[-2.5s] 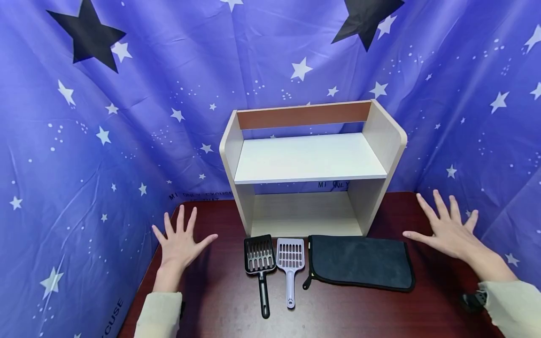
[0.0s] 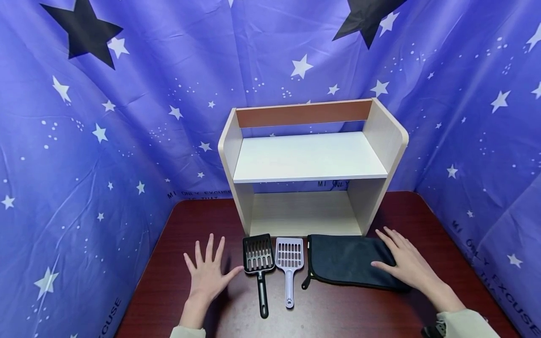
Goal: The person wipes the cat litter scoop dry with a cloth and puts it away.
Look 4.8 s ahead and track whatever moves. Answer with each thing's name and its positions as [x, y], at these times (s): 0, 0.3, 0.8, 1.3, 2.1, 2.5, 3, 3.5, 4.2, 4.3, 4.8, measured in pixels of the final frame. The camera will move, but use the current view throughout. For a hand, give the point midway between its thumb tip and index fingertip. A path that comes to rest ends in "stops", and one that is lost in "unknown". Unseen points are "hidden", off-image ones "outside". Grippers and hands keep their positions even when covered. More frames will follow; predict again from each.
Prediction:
left hand: [235, 254] [242, 258] [256, 264] [267, 269] [286, 277] [291, 282] [293, 286] stops
right hand: [379, 247] [374, 251] [367, 253] [360, 252] [357, 249] [357, 249] [358, 246] [361, 250] [363, 251] [364, 251] [360, 250]

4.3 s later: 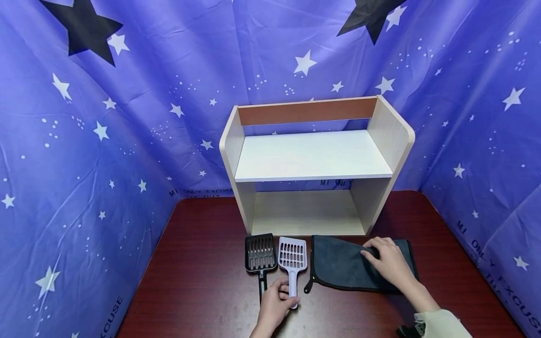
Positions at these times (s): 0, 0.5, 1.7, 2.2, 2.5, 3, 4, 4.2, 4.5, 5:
lavender litter scoop: [292, 262] [294, 259] [286, 242] [289, 243] [292, 244] [302, 260] [307, 271] stops
dark grey cloth: [356, 263] [351, 267] [333, 260] [336, 270] [333, 270] [330, 271] [329, 277] stops
left hand: [299, 292] [297, 290] [285, 275] [280, 271] [279, 271] [279, 274] [294, 283] stops
right hand: [367, 252] [363, 251] [349, 252] [341, 255] stops

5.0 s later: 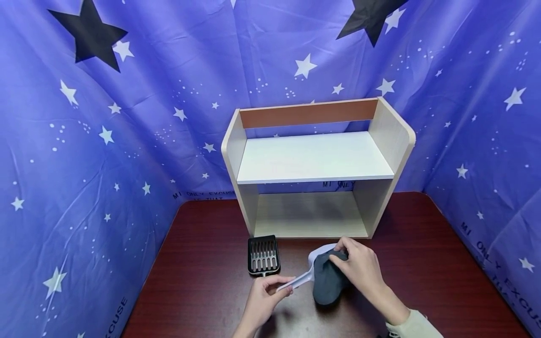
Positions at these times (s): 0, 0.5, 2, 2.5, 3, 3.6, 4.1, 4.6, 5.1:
lavender litter scoop: [309, 272] [308, 271] [305, 269] [303, 268] [303, 268] [304, 266] [302, 263] [302, 259] [302, 259]
dark grey cloth: [328, 278] [330, 276] [333, 272] [337, 269] [338, 269] [333, 270] [328, 268] [325, 266] [324, 263]
left hand: [297, 287] [293, 286] [285, 285] [280, 286] [280, 284] [283, 279] [283, 276] [285, 270] [288, 269]
right hand: [339, 256] [342, 253] [346, 251] [350, 249] [349, 251] [344, 254] [338, 252] [334, 248] [336, 244]

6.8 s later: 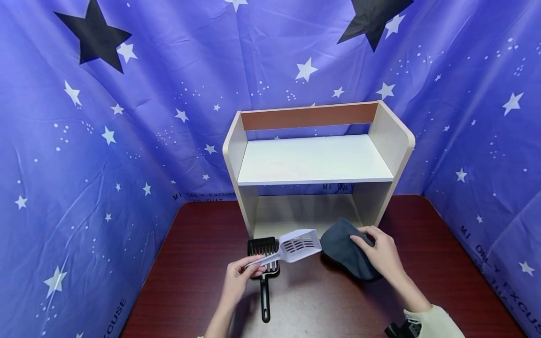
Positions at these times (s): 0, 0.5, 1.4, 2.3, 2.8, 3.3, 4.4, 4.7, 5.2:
lavender litter scoop: [291, 250] [305, 263] [305, 262] [303, 261] [299, 256] [296, 251] [299, 254] [304, 256] [305, 258]
dark grey cloth: [347, 250] [337, 244] [318, 241] [311, 246] [327, 258] [331, 258] [337, 253] [339, 252] [332, 244]
left hand: [265, 262] [276, 268] [276, 263] [275, 260] [270, 257] [267, 254] [270, 258] [274, 259] [276, 260]
right hand: [357, 236] [344, 234] [324, 241] [322, 246] [326, 244] [333, 242] [341, 237] [339, 235] [334, 235]

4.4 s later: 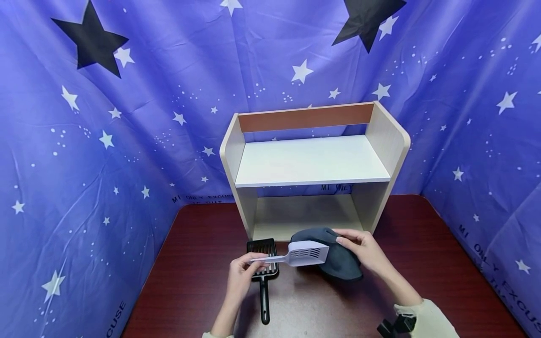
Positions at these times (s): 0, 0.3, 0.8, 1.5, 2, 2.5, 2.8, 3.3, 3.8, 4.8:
dark grey cloth: [335, 253] [336, 253] [330, 244] [318, 245] [332, 259] [332, 258] [334, 259] [337, 255] [331, 246] [304, 240]
right hand: [339, 237] [337, 235] [332, 235] [326, 244] [331, 243] [334, 243] [336, 243] [340, 238] [330, 230] [315, 237]

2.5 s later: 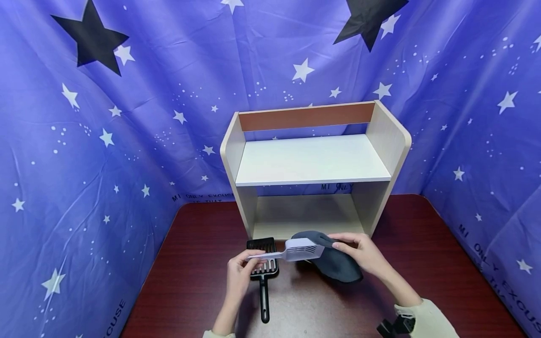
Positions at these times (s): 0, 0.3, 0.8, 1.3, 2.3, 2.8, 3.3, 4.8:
dark grey cloth: [332, 257] [334, 258] [337, 254] [331, 245] [305, 239] [297, 238] [294, 239] [302, 238]
right hand: [335, 242] [336, 242] [341, 238] [330, 229] [315, 236] [311, 243] [308, 250] [321, 248]

